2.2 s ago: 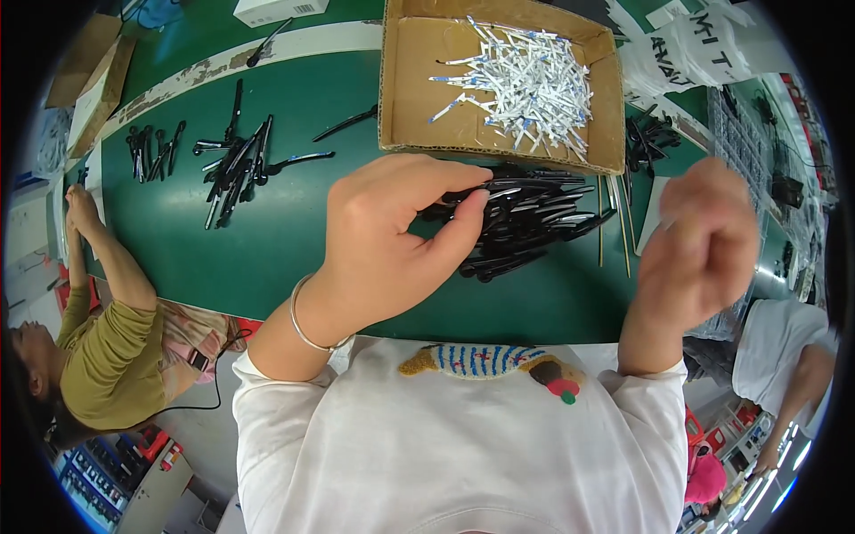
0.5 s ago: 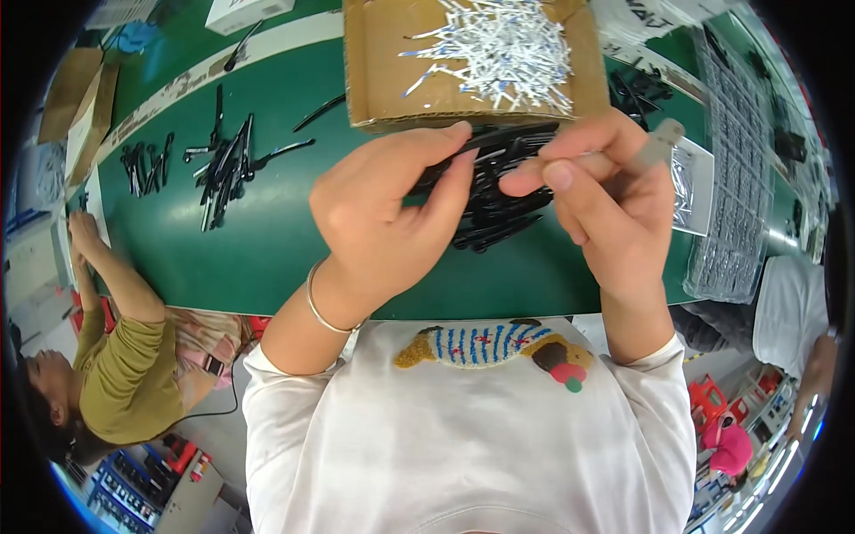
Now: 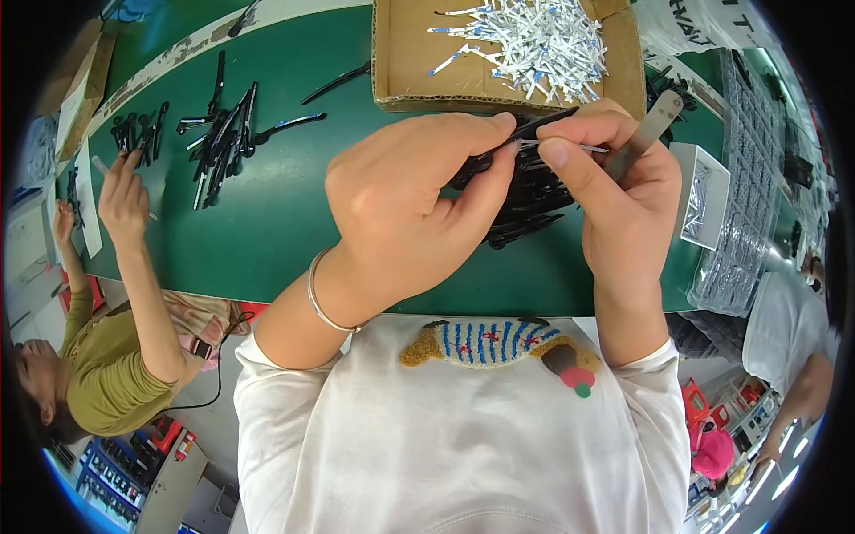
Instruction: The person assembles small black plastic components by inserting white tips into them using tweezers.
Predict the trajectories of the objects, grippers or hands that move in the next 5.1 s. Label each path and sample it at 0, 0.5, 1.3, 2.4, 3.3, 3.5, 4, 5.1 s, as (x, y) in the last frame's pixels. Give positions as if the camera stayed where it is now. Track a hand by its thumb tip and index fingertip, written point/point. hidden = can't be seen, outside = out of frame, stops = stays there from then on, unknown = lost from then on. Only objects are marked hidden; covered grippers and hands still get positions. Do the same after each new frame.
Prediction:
black curved plastic arm with round end: (512, 136) (523, 138) (534, 137) (552, 165) (557, 176) (559, 191) (567, 184) (572, 187)
metal tweezers: (633, 147) (631, 157) (655, 193) (680, 151) (693, 177) (692, 182) (682, 152) (683, 174)
thin silver trim strip: (561, 146) (569, 145) (553, 137) (570, 162) (570, 172) (576, 183) (580, 174) (581, 178)
left hand: (494, 149)/(496, 123) (513, 152)/(507, 125) (508, 142)/(519, 128) (516, 191)/(520, 157) (512, 194)/(527, 173) (518, 208)/(528, 190) (540, 211)/(542, 191) (556, 190)/(555, 195)
right hand: (548, 149)/(556, 131) (546, 150)/(553, 130) (579, 144)/(596, 125) (608, 152)/(620, 124) (593, 166)/(622, 145) (608, 175)/(629, 156) (615, 161)/(610, 137) (584, 169)/(592, 164)

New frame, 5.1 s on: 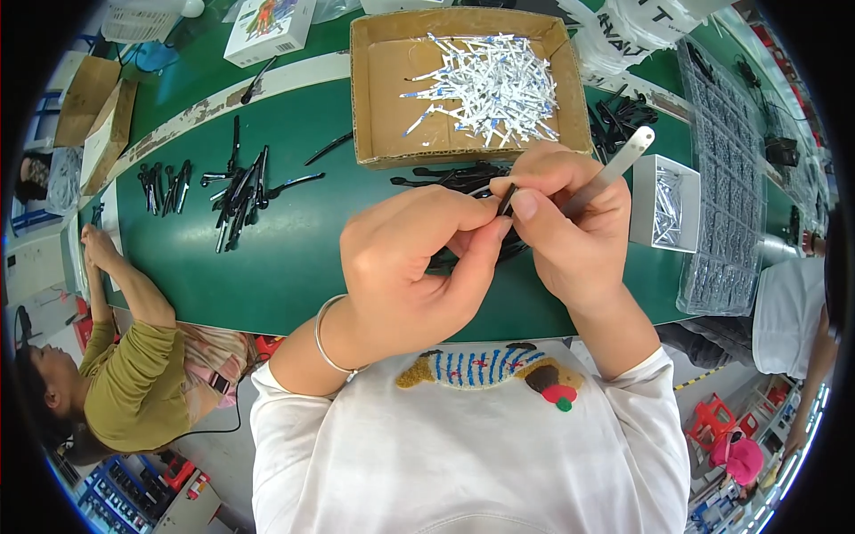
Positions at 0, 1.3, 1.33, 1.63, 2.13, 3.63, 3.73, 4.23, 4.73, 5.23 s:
metal tweezers: (598, 183) (552, 169) (550, 168) (549, 170) (548, 170) (551, 173) (548, 170) (540, 189) (538, 193) (537, 196)
thin silver trim strip: (508, 206) (501, 209) (499, 208) (502, 209) (502, 212) (496, 202) (501, 198) (498, 183) (509, 185) (512, 187)
left hand: (491, 219)/(487, 222) (496, 221)/(492, 224) (494, 219)/(490, 223) (493, 232)/(482, 225) (493, 237)/(485, 224) (485, 212)/(495, 201) (483, 214)/(498, 200) (472, 207)/(488, 197) (478, 210)/(495, 203) (475, 214)/(494, 207)
right hand: (509, 198)/(512, 193) (511, 186)/(503, 188) (510, 185)/(503, 186) (511, 186)/(503, 193) (511, 185)/(507, 197) (500, 177)/(492, 171) (506, 171)/(489, 168) (506, 208)/(482, 167) (511, 226)/(488, 170) (513, 231)/(487, 181)

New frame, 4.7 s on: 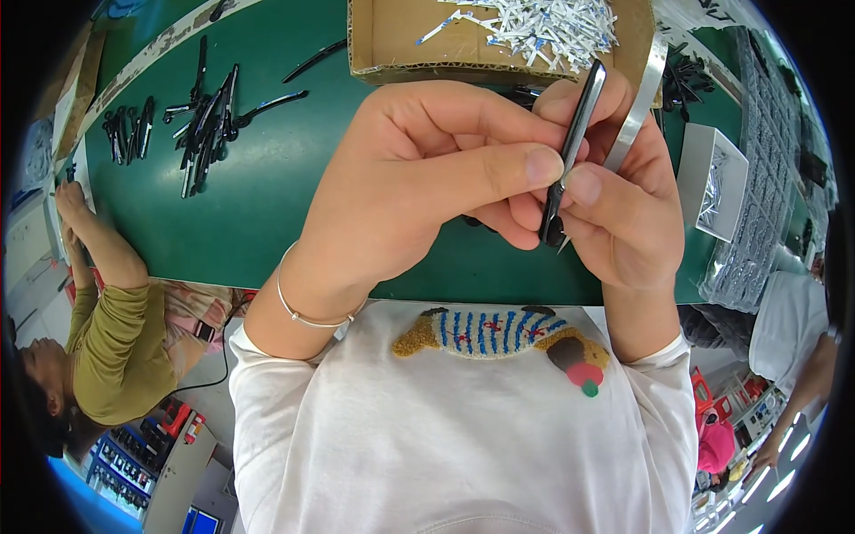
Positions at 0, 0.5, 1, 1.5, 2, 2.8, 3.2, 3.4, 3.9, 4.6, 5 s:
black curved plastic arm with round end: (572, 151) (574, 158) (576, 159) (568, 152) (525, 142) (508, 137) (510, 125) (506, 123) (502, 110) (529, 122) (524, 257)
metal tweezers: (623, 144) (625, 149) (623, 147) (623, 140) (679, 205) (665, 172) (658, 154) (648, 155) (629, 142) (666, 146) (735, 243)
thin silver trim strip: (581, 123) (587, 128) (592, 130) (582, 123) (494, 127) (476, 123) (479, 107) (475, 107) (470, 92) (499, 118) hidden
left hand: (533, 152)/(555, 144) (529, 157)/(553, 150) (535, 165)/(556, 154) (531, 161)/(548, 144) (515, 160)/(534, 117) (522, 170)/(517, 119) (518, 153)/(518, 104) (515, 147)/(516, 101) (515, 136)/(502, 98) (515, 158)/(515, 99) (505, 280)/(487, 252)
right hand: (581, 183)/(550, 96) (584, 193)/(548, 111) (583, 200)/(544, 110) (576, 188)/(562, 107) (561, 209)/(593, 152) (548, 196)/(574, 160) (543, 186)/(576, 156) (536, 182)/(570, 151) (530, 172)/(567, 140) (563, 164)/(599, 120) (562, 282)/(639, 229)

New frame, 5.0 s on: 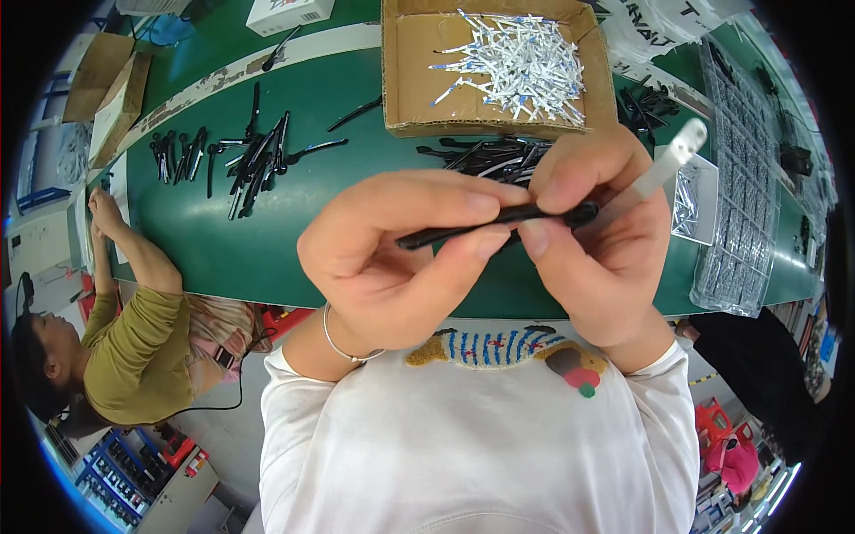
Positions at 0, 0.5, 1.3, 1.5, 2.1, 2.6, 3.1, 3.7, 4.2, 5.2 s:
black curved plastic arm with round end: (500, 218) (519, 216) (498, 143) (509, 151) (506, 142) (521, 158) (510, 141) (515, 156) (503, 192) (463, 200)
metal tweezers: (636, 192) (648, 192) (604, 114) (613, 122) (605, 132) (623, 127) (604, 126) (607, 147) (654, 239) (562, 201)
thin silver trim strip: hidden hidden hidden hidden (466, 155) (478, 150) (489, 145) (486, 154) hidden hidden
left hand: (492, 236)/(476, 205) (512, 239)/(486, 199) (480, 170)/(462, 136) (494, 179)/(470, 144) (489, 171)/(476, 139) (510, 188)/(474, 156) (477, 146)/(483, 130) (488, 160)/(495, 144) (502, 202)/(476, 166) (503, 214)/(449, 175)
right hand: (528, 239)/(565, 196) (540, 229)/(582, 174) (523, 153)/(543, 104) (531, 157)/(546, 112) (534, 156)/(542, 116) (540, 167)/(562, 116) (543, 156)/(552, 116) (546, 175)/(560, 137) (538, 218)/(563, 185) (581, 210)/(581, 176)

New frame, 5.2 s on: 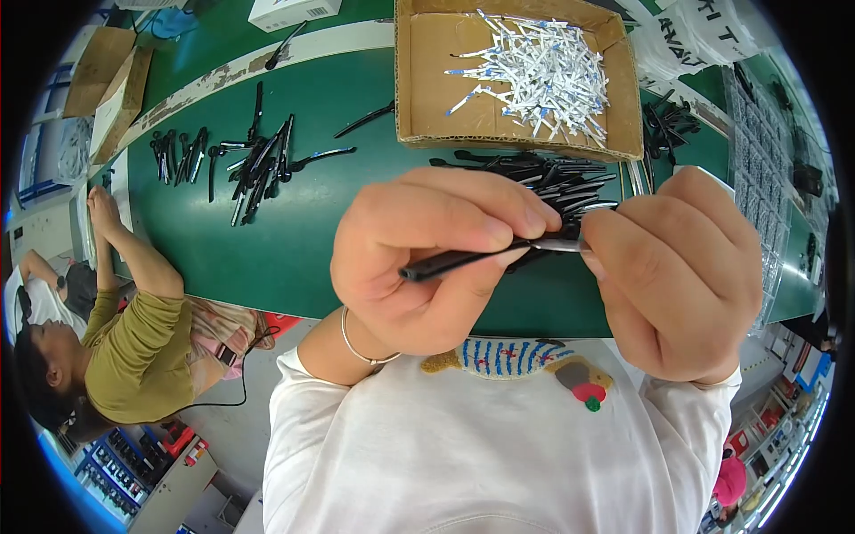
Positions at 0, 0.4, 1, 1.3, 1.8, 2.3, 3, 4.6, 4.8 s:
black curved plastic arm with round end: (484, 252) (497, 239) (501, 251) (514, 264) (524, 225) (515, 190) (586, 176) (544, 170) (551, 174)
metal tweezers: (585, 246) (561, 230) (596, 244) (591, 251) (597, 236) (587, 216) (698, 187) (689, 199) (668, 223)
left hand: (525, 266)/(470, 226) (497, 239)/(486, 217) (524, 261)/(487, 231) (528, 263)/(505, 236) (528, 239)/(501, 197) (516, 215)/(499, 168) (568, 201)/(573, 194) (531, 172)/(544, 146) (526, 173)/(544, 145)
right hand: (603, 253)/(609, 224) (609, 274)/(603, 224) (612, 243)/(614, 225) (621, 253)/(623, 232) (622, 244)/(620, 231) (612, 228)/(605, 222) (594, 191)/(611, 177) (661, 203)/(667, 171) (645, 222)/(665, 204)

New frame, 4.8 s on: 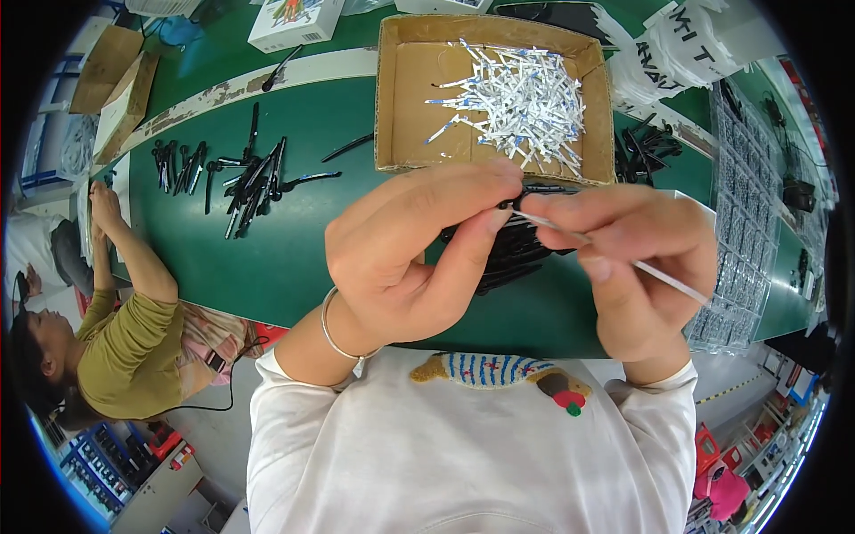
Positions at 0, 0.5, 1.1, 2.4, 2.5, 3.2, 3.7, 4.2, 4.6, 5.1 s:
black curved plastic arm with round end: (505, 206) (506, 207) (503, 198) (478, 175) (475, 178) (495, 185) hidden hidden hidden hidden
metal tweezers: (615, 252) (603, 286) (638, 267) (611, 283) (608, 295) (746, 282) (629, 243) (564, 227) (497, 232) (545, 323)
black curved plastic arm with round end: (310, 178) (310, 178) (310, 178) (310, 178) (310, 178) (310, 178) (310, 178) (309, 180) (394, 204) (454, 217)
left hand: (484, 205)/(497, 179) (467, 206)/(494, 177) (485, 200)/(501, 178) (490, 197)/(496, 180) (487, 200)/(495, 186) (501, 214)/(514, 201) (504, 304)/(535, 280) (293, 193)/(286, 179) (363, 218)/(360, 202) (422, 223)/(427, 212)
right hand: (592, 251)/(611, 234) (575, 257)/(578, 262) (591, 241)/(597, 251) (587, 250)/(580, 255) (585, 254)/(577, 262) (681, 240)/(660, 244) (524, 298)/(530, 288) (556, 233)/(566, 230) (486, 228)/(464, 194) (540, 252)/(543, 247)

